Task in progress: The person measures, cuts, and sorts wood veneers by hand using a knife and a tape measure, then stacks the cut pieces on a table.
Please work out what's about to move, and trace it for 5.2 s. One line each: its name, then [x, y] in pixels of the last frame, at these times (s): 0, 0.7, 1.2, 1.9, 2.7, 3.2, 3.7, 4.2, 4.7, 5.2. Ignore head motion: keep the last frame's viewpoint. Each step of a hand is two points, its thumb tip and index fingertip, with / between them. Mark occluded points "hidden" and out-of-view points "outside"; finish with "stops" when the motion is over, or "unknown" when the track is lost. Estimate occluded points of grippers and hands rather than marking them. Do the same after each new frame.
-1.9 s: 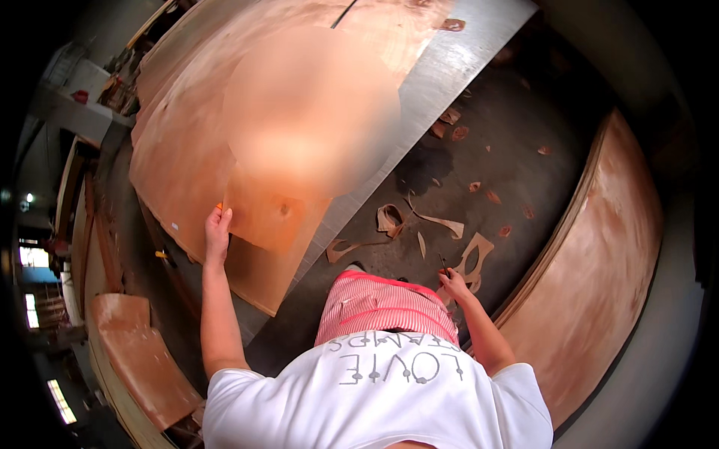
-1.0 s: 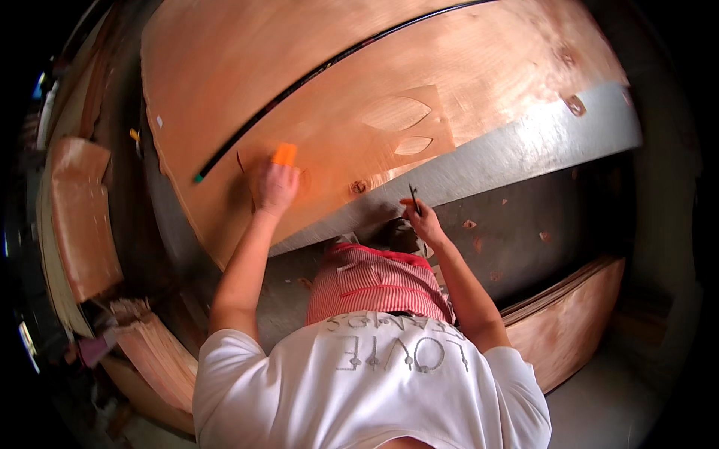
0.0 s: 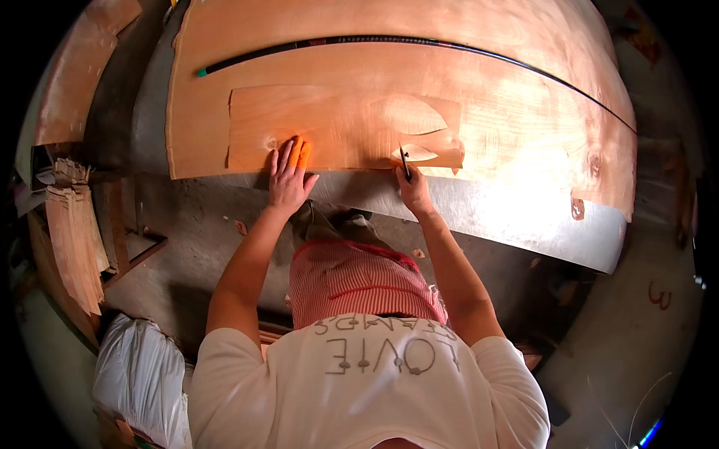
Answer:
small veneer strip with leaf-shaped cutouts: [345, 129] [345, 133] [345, 133] [340, 127] [340, 127] [340, 127] [340, 127] [347, 127] [332, 77] [338, 47]
black utility knife: [404, 164] [404, 169] [405, 169] [345, 172] [355, 153] [379, 161] [392, 193] [355, 173] [352, 174] [360, 170]
left hand: [315, 175]/[307, 146] [324, 165]/[319, 140] [325, 163]/[319, 139] [322, 158]/[319, 138] unknown
right hand: [397, 168]/[399, 169] [397, 172]/[399, 179] [397, 171]/[398, 175] [357, 195]/[351, 174] [384, 153]/[354, 153] [405, 177]/[385, 162] [389, 204]/[392, 183] [358, 185]/[361, 165] [357, 188]/[359, 168] [359, 184]/[366, 164]

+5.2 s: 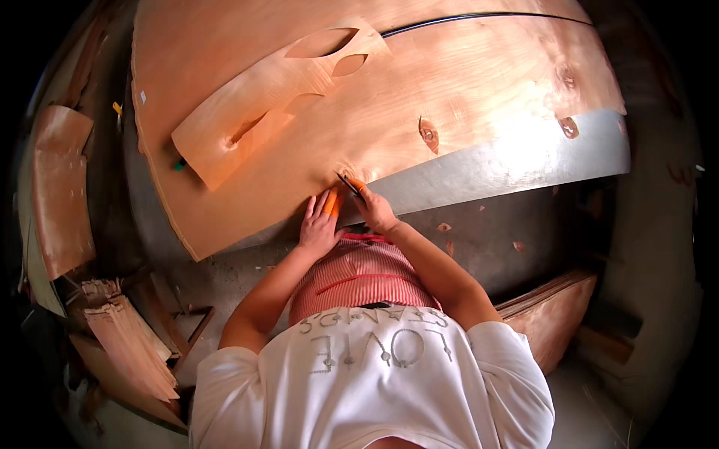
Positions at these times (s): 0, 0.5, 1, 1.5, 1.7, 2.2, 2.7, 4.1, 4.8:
black utility knife: [352, 187] [450, 181] [606, 230] hidden hidden hidden hidden [489, 179] [419, 207]
knotty leaf-shaped veneer scrap: [428, 135] [446, 160] hidden hidden hidden hidden hidden hidden hidden
strip of white tape: hidden hidden hidden hidden hidden hidden hidden [475, 179] [405, 212]
left hand: [346, 230]/[339, 198] [346, 228]/[337, 198] [346, 230]/[341, 195] [344, 226]/[334, 196] [346, 224]/[330, 196] [350, 221]/[330, 198] [351, 217]/[334, 193] [353, 217]/[340, 197] [351, 202]/[349, 195]
right hand: [356, 200]/[354, 180] [449, 188]/[452, 179] [600, 225]/[598, 220] unknown

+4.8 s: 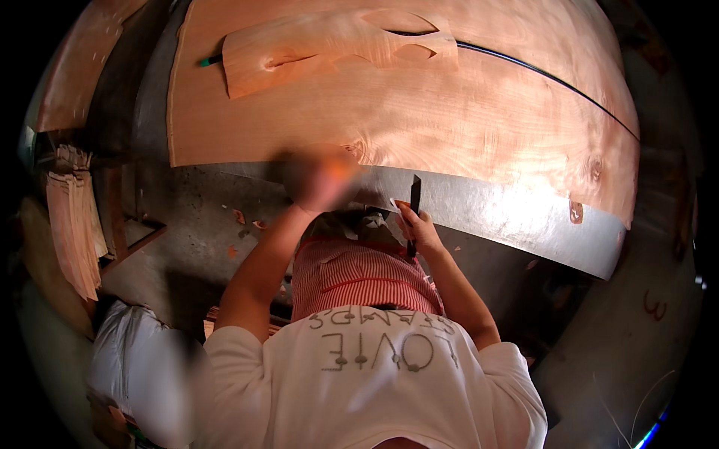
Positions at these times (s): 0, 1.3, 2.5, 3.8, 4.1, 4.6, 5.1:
black utility knife: [413, 211] [384, 141] [417, 192] [378, 149] [378, 150] [414, 183] [396, 166]
strip of white tape: [398, 210] [379, 194] [399, 184] [369, 149] [369, 149] [400, 181] [379, 161]
left hand: [352, 174]/[353, 167] [330, 177]/[323, 150] [338, 183]/[334, 154] [337, 180]/[332, 153] [360, 195]/[351, 163] stops
right hand: [404, 207]/[395, 206] [365, 156]/[377, 146] [406, 189]/[402, 186] [371, 161]/[382, 157] [371, 161]/[381, 157] [402, 184]/[399, 188] [383, 169]/[382, 175]

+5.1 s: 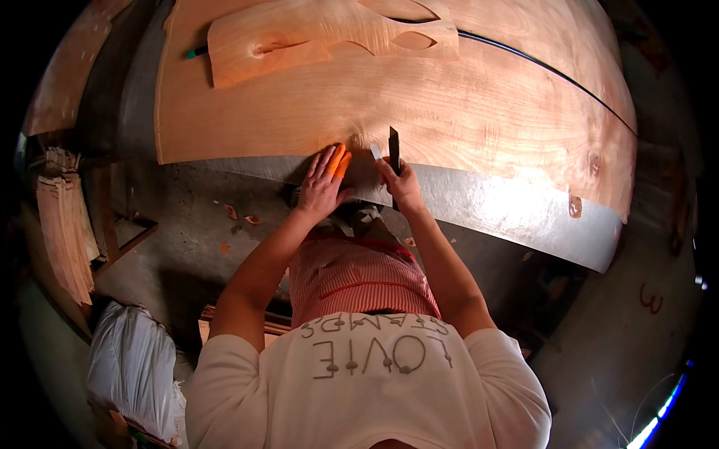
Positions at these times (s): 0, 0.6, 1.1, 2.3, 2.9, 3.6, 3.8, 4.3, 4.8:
black utility knife: [394, 159] [380, 144] [400, 158] [345, 139] [356, 120] [400, 172] [402, 183] [396, 191] [389, 190]
large wood veneer sheet: [404, 62] [404, 62] [404, 62] [404, 62] [404, 62] [404, 62] [404, 62] [403, 43] [405, 39]
strip of white tape: [376, 154] [363, 146] [376, 152] [356, 142] stops
left hand: [351, 189]/[347, 156] [353, 186]/[351, 157] [352, 187]/[355, 160] [335, 187]/[329, 152] [337, 191]/[331, 152] [350, 186]/[349, 148] [294, 140]/[281, 114] [168, 145]/[164, 147] [145, 89]/[151, 84]
right hand: [381, 163]/[379, 169] [365, 154]/[363, 159] [398, 172]/[399, 174] [334, 155]/[338, 160] [344, 135]/[354, 145] [391, 179]/[390, 187] [395, 190]/[395, 195] [392, 196]/[394, 198] [384, 194]/[387, 190]

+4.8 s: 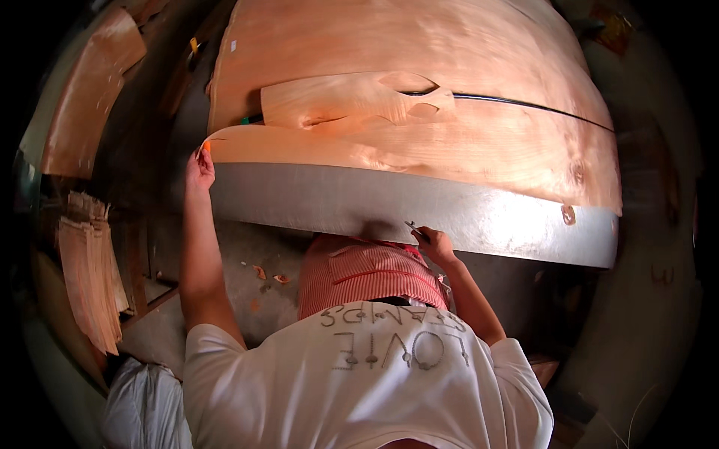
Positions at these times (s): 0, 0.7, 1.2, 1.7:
black utility knife: [419, 232] [441, 239] [510, 220] [526, 209]
large wood veneer sheet: [421, 112] [486, 122] [526, 131] [526, 127]
left hand: [196, 147]/[202, 144] [337, 179]/[353, 191] [429, 198]/[433, 219] [422, 174]/[420, 176]
right hand: [416, 236]/[417, 233] [438, 243]/[438, 241] [508, 235]/[513, 226] [526, 206]/[516, 211]

